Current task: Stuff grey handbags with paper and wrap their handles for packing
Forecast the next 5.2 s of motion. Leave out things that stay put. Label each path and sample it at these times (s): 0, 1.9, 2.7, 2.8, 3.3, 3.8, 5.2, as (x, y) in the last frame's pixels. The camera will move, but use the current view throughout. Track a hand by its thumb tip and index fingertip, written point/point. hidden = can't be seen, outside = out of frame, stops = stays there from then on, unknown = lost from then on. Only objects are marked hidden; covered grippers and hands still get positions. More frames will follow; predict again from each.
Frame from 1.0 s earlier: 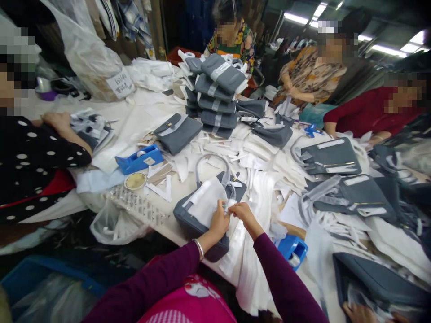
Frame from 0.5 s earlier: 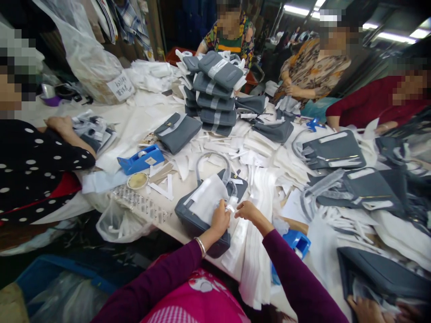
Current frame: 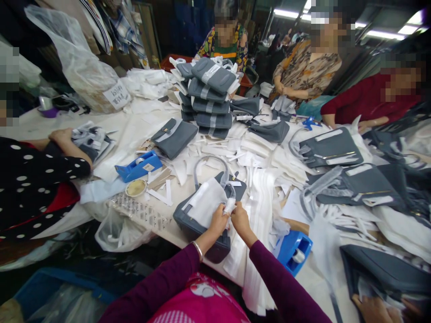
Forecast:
grey handle strap in clear sleeve: (211, 157) (207, 147) (213, 129) (209, 131) (202, 161) (188, 162) (204, 167)
left hand: (228, 214)/(229, 210) (193, 177)/(192, 174) (195, 152)/(193, 153) (191, 153)/(190, 155) (171, 187)/(173, 186) unknown

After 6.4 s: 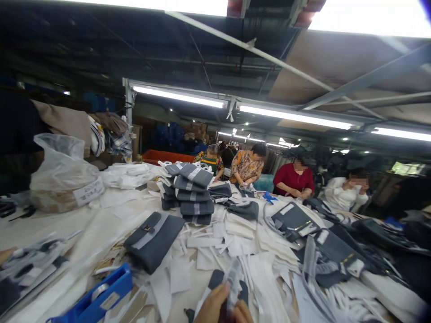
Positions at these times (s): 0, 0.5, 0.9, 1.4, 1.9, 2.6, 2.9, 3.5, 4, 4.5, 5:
grey handle strap in clear sleeve: (234, 278) (232, 278) (226, 283) (228, 280) (223, 288) (219, 304) (219, 307) (216, 303) (208, 316) (201, 321) (195, 318)
white paper handle wrap: hidden hidden hidden hidden hidden hidden (211, 297) (206, 302) outside outside outside
left hand: (232, 285)/(238, 293) (231, 287)/(236, 288) (227, 289)/(230, 298) (229, 281)/(232, 292) (226, 286)/(229, 303) (226, 293)/(227, 310) (224, 299)/(223, 314) (212, 309)/(211, 293) outside/(198, 318) outside outside

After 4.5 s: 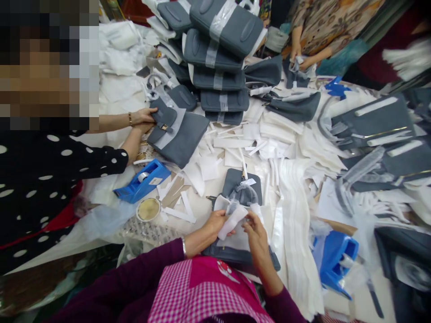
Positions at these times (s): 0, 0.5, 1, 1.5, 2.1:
grey handle strap in clear sleeve: (228, 208) (223, 208) (221, 209) (219, 214) (216, 219)
left hand: (236, 217)/(236, 216) (230, 218)/(234, 223) (231, 225)/(232, 224) unknown
right hand: (243, 222)/(240, 214) (235, 214)/(236, 217) (231, 208)/(233, 209) (181, 207)/(178, 210) (202, 197)/(194, 197)

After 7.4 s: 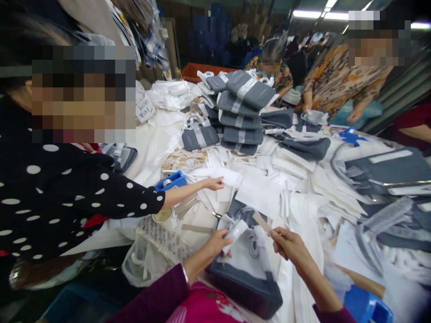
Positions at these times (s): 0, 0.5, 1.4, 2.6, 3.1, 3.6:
white paper handle wrap: (235, 234) (230, 233) (233, 235) (226, 233) stops
brown cardboard strip: (263, 224) (237, 249) hidden hidden hidden hidden
right hand: (272, 233)/(273, 242) (238, 247)/(236, 249) (233, 241)/(235, 247) (232, 232)/(230, 236) (229, 231)/(226, 235) (231, 235)/(227, 240)

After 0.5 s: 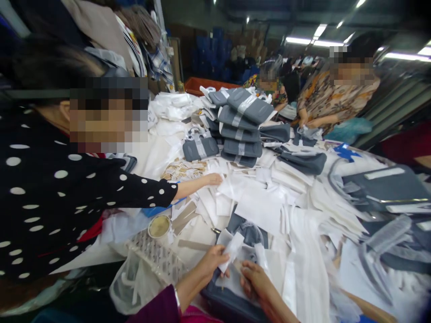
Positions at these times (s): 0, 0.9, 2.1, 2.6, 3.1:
left hand: (232, 254)/(230, 254) (234, 256)/(234, 259) (235, 259)/(235, 262) (232, 259)/(233, 264) unknown
right hand: (240, 267)/(238, 268) (234, 259)/(236, 266) (233, 249)/(231, 253) (230, 248)/(227, 252) (232, 252)/(228, 258)

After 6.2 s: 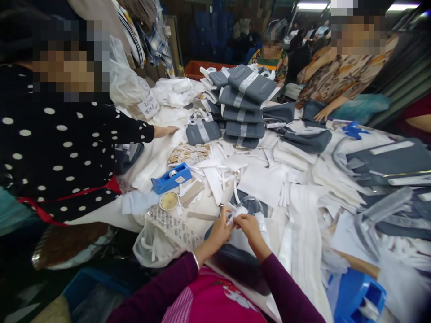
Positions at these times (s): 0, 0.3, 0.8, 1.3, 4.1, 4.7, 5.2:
small white paper sheet: hidden hidden hidden hidden (237, 159) (235, 156) (247, 173)
left hand: (237, 222)/(232, 215) (236, 225)/(232, 222) (235, 224)/(235, 222) (236, 225)/(236, 221) (234, 165)/(234, 170) (234, 159)/(232, 162) (239, 177)/(236, 178)
right hand: (236, 219)/(236, 226) (238, 227)/(237, 228) (238, 225)/(240, 219) (236, 222)/(234, 220) (287, 173)/(281, 175) (248, 174)/(253, 171) (251, 174)/(251, 173)

